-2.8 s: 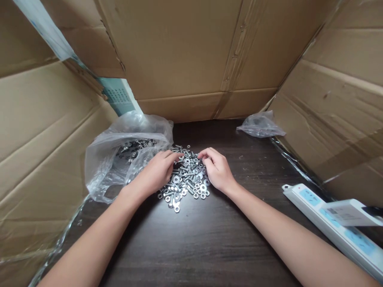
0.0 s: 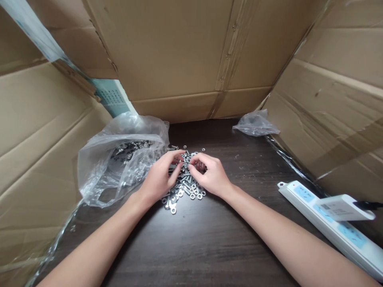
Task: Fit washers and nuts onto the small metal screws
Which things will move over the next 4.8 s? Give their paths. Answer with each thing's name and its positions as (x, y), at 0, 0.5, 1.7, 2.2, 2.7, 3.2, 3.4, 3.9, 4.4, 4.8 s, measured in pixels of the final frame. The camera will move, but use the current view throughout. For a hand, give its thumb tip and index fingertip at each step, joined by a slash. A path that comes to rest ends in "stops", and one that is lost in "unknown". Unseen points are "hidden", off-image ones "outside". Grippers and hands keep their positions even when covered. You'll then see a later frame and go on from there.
small metal screw: (183, 159) (185, 164) (185, 165) (174, 160) (178, 165) (180, 166) (180, 166) (179, 165) (184, 163) (185, 164)
left hand: (181, 164)/(185, 153) (184, 167)/(187, 157) (185, 167)/(187, 162) (175, 161)/(182, 156) (175, 167)/(182, 164) (178, 170)/(181, 166) (178, 170)/(180, 166) (179, 167)/(179, 165) (183, 169)/(183, 166) (183, 170)/(185, 166)
right hand: (191, 165)/(191, 167) (191, 165)/(190, 166) (193, 163)/(190, 163) (195, 164)/(188, 164) (192, 167)/(187, 167) (192, 167)/(188, 167) (191, 167)/(185, 165) (191, 168)/(187, 169) (195, 161)/(185, 160) (192, 160)/(186, 160)

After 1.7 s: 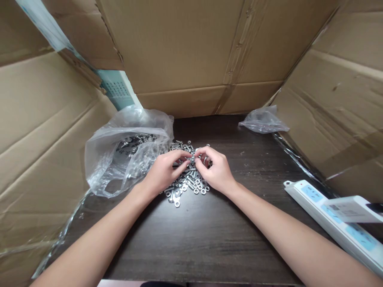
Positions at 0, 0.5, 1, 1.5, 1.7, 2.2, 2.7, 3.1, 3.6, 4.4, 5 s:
small metal screw: (190, 159) (178, 155) (182, 159) (184, 161) (184, 160) (184, 159) (188, 158) stops
left hand: (189, 161)/(192, 157) (180, 155)/(186, 151) (179, 162)/(186, 158) (182, 165)/(185, 161) (182, 165)/(185, 161) (183, 162)/(183, 159) (187, 164)/(188, 160) stops
right hand: (198, 158)/(195, 158) (200, 159)/(192, 159) (196, 162)/(191, 162) (196, 162)/(192, 162) (195, 162)/(189, 160) (195, 163)/(191, 164) (199, 157)/(190, 155) (197, 155)/(191, 155) (193, 159)/(191, 154) (190, 160)/(189, 157) (190, 162)/(190, 157)

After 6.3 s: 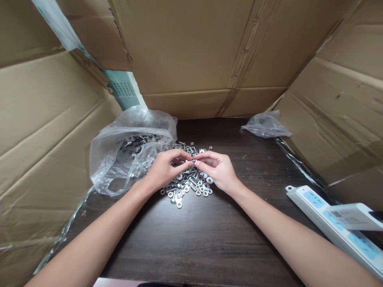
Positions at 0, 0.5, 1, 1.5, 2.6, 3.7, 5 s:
left hand: (193, 164)/(192, 161) (193, 162)/(193, 159) (193, 162)/(192, 152) (193, 162)/(190, 153) (196, 165)/(185, 160) (195, 166)/(192, 160) (195, 164)/(187, 159)
right hand: (193, 164)/(194, 159) (193, 163)/(193, 158) (194, 163)/(192, 158) (195, 163)/(193, 161) (200, 160)/(202, 169) (199, 162)/(199, 168) (198, 161)/(197, 168)

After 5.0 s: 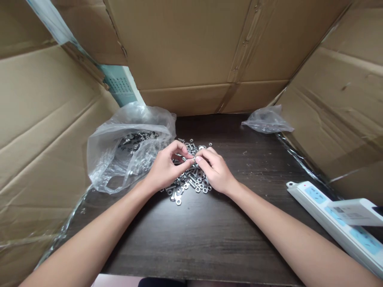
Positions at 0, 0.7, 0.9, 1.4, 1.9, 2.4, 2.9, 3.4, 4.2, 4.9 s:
right hand: (197, 157)/(197, 164) (199, 161)/(198, 164) (204, 164)/(199, 165) (198, 159)/(200, 164) (198, 157)/(202, 167) (199, 156)/(204, 168) (199, 156)/(202, 167) (200, 157)/(199, 163) stops

